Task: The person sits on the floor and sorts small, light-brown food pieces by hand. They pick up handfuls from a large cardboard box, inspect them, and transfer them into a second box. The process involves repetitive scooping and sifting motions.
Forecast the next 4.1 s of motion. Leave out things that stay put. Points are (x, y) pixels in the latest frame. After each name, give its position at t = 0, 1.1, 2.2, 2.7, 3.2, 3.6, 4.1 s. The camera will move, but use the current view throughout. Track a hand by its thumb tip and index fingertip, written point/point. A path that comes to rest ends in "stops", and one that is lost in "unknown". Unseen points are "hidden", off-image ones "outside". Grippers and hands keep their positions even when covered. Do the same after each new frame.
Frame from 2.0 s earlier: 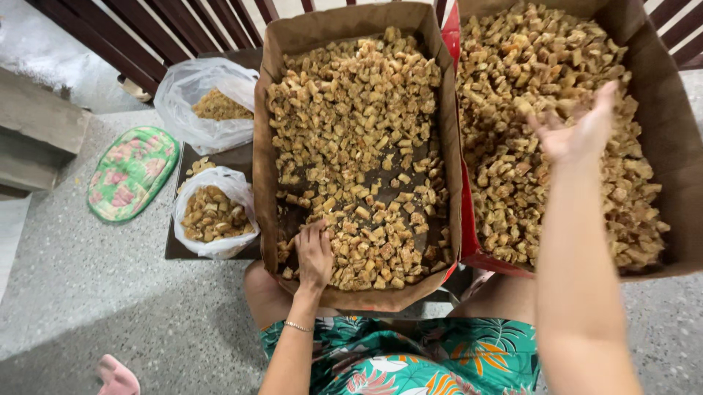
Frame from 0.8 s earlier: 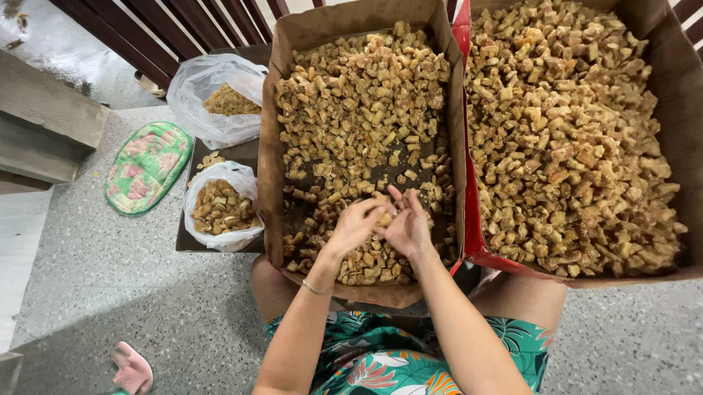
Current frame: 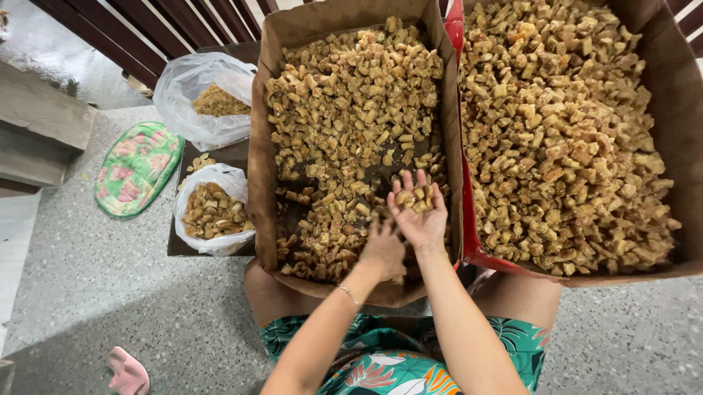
handful of light-brown food pieces: (415, 199) (394, 206) (393, 207) (394, 210) (470, 179) (580, 152) hidden
left hand: (407, 275)/(401, 244) (375, 195)/(380, 188) (363, 182)/(371, 179) (350, 213)/(352, 200) (299, 222)/(288, 215) (312, 218)/(301, 208) (413, 168)/(412, 147)
right hand: (434, 183)/(421, 169) (411, 191)/(388, 180) (412, 191)/(385, 182) (411, 190)/(391, 186) (503, 160)/(481, 158) (637, 116)/(634, 118) (457, 152)/(467, 136)

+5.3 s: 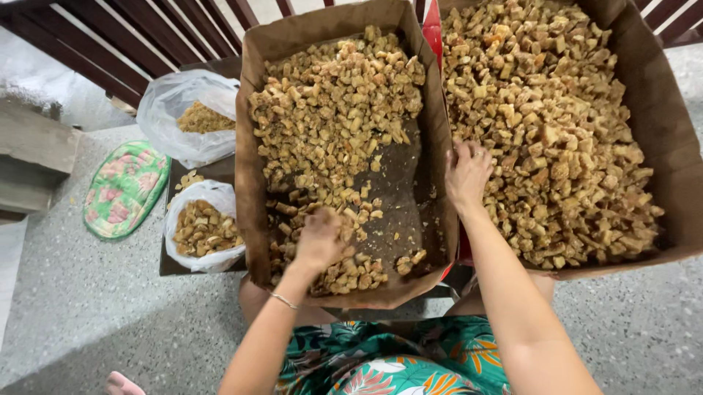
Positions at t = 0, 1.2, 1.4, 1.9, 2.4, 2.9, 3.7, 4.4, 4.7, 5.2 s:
handful of light-brown food pieces: hidden (364, 224) (366, 225) (370, 224) (365, 227) (365, 225) (384, 215) (379, 217) (383, 222) (377, 216)
left hand: (348, 232)/(341, 225) (347, 204)/(355, 198) (351, 206)/(361, 197) (368, 227)/(369, 215) (357, 216)/(358, 207) (361, 220)/(358, 210) (300, 216)/(295, 203) (354, 218)/(355, 207) (372, 204)/(371, 195) (352, 198)/(358, 183)
right hand: (449, 152)/(456, 141) (388, 195)/(356, 200) (384, 200)/(353, 204) (385, 201)/(352, 208) (375, 204)/(356, 211) (366, 208)/(353, 213) (394, 197)/(381, 192) (405, 194)/(374, 189) (406, 195)/(372, 191) (400, 195)/(371, 187)

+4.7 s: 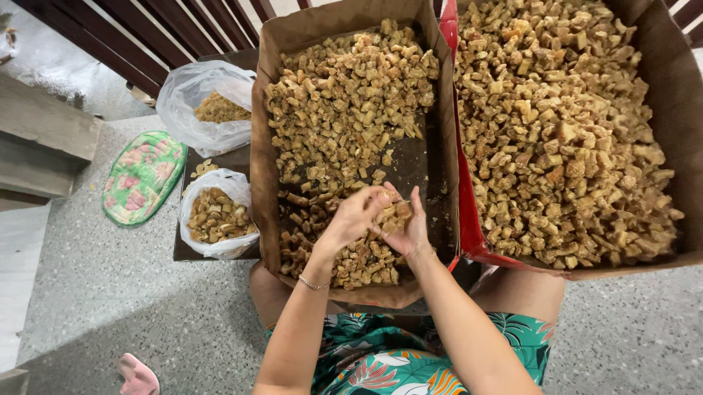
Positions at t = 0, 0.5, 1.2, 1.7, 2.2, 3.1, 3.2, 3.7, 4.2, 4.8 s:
handful of light-brown food pieces: (394, 215) (388, 208) (402, 204) (393, 204) (394, 206) (396, 209) (399, 210) (533, 136) hidden hidden
left hand: (384, 196)/(383, 187) (364, 188)/(370, 175) (358, 239)/(346, 225) (347, 212)/(350, 218) (347, 172)/(363, 172) (344, 225)/(342, 217) (343, 242)/(338, 232) (340, 256)/(334, 244) (347, 252)/(343, 241) (346, 263)/(340, 250)
right hand: (418, 188)/(384, 183) (412, 188)/(383, 179) (431, 185)/(405, 172) (423, 185)/(393, 174) (420, 185)/(390, 176) (417, 188)/(394, 183) (420, 186)/(395, 181) (570, 112)/(550, 112) (540, 157)/(590, 121) (512, 67)/(543, 40)

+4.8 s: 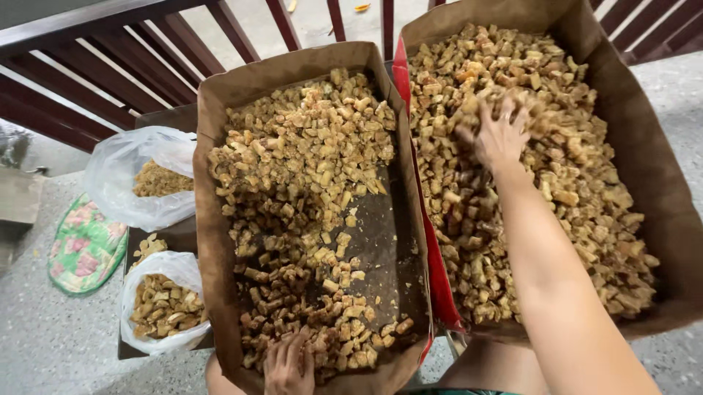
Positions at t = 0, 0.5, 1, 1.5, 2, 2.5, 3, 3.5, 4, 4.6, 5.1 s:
pile of light-brown food pieces: (300, 192) (300, 192) (300, 192) (312, 205) (318, 204) (312, 217) (312, 218) (316, 229) (324, 229) (329, 230) (323, 257)
left hand: (308, 348)/(300, 334) (305, 315)/(299, 299) (261, 210)/(255, 197) (277, 144)/(256, 126) (311, 222)/(279, 201) (269, 145)/(262, 143) (294, 126)/(278, 114) (307, 217)/(301, 189) (256, 144)/(254, 129) (285, 153)/(281, 151) (290, 224)/(290, 211)
right hand: (458, 128)/(484, 99) (459, 176)/(474, 146) (432, 191)/(429, 164) (319, 134)/(338, 109) (330, 233)/(322, 195) (327, 132)/(330, 106) (311, 144)/(326, 116) (305, 233)/(309, 199) (326, 119)/(331, 100) (316, 146)/(326, 129) (303, 233)/(307, 198)

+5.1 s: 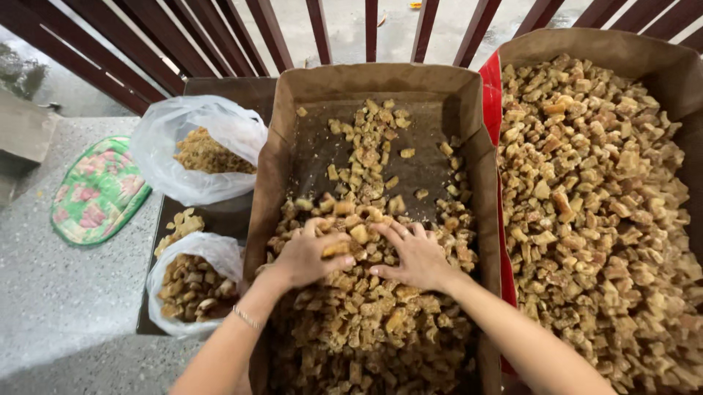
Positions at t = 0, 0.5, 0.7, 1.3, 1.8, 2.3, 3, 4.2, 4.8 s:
pile of light-brown food pieces: (366, 285) (369, 301) (372, 303) (379, 332) (384, 325) (363, 307) (366, 302) (368, 277) (367, 264)
left hand: (354, 263)/(349, 240) (378, 389)/(390, 352) (380, 367)/(397, 334) (339, 156)/(336, 142) (365, 219)/(363, 206) (365, 338)/(363, 299) (372, 323)/(369, 282) (379, 274)/(382, 246) (382, 341)/(386, 305)
right hand: (367, 275)/(370, 228) (411, 374)/(386, 335) (429, 355)/(398, 329) (389, 167)/(398, 144) (364, 232)/(369, 213) (377, 341)/(362, 302) (412, 239)/(427, 217) (396, 241)/(398, 214) (398, 337)/(416, 281)

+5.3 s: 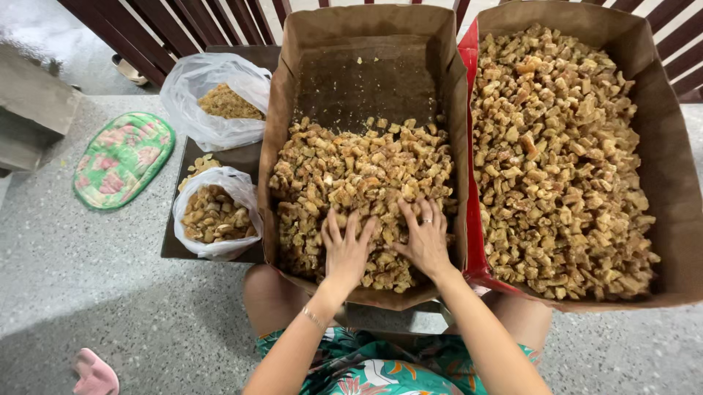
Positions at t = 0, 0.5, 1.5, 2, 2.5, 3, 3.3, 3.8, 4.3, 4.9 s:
pile of light-brown food pieces: (361, 197) (360, 224) stops
small pale food piece: hidden hidden hidden hidden hidden hidden hidden hidden (336, 233) (310, 240)
left hand: (367, 246)/(372, 219) (357, 214)/(355, 195) (262, 244)/(293, 228) (221, 234)/(209, 216) (331, 210)/(326, 201) (312, 214)/(328, 192) (315, 221)/(318, 208) (327, 237)/(325, 223) (336, 242)/(337, 222) (316, 242)/(315, 223)
right hand: (393, 247)/(402, 201) (393, 245)/(401, 226) (393, 245)/(403, 227) (393, 246)/(401, 227) (392, 248)/(400, 229) (390, 247)/(399, 228) (390, 247)/(399, 229) (392, 249)/(399, 245) (395, 248)/(401, 234) (428, 231)/(434, 217)

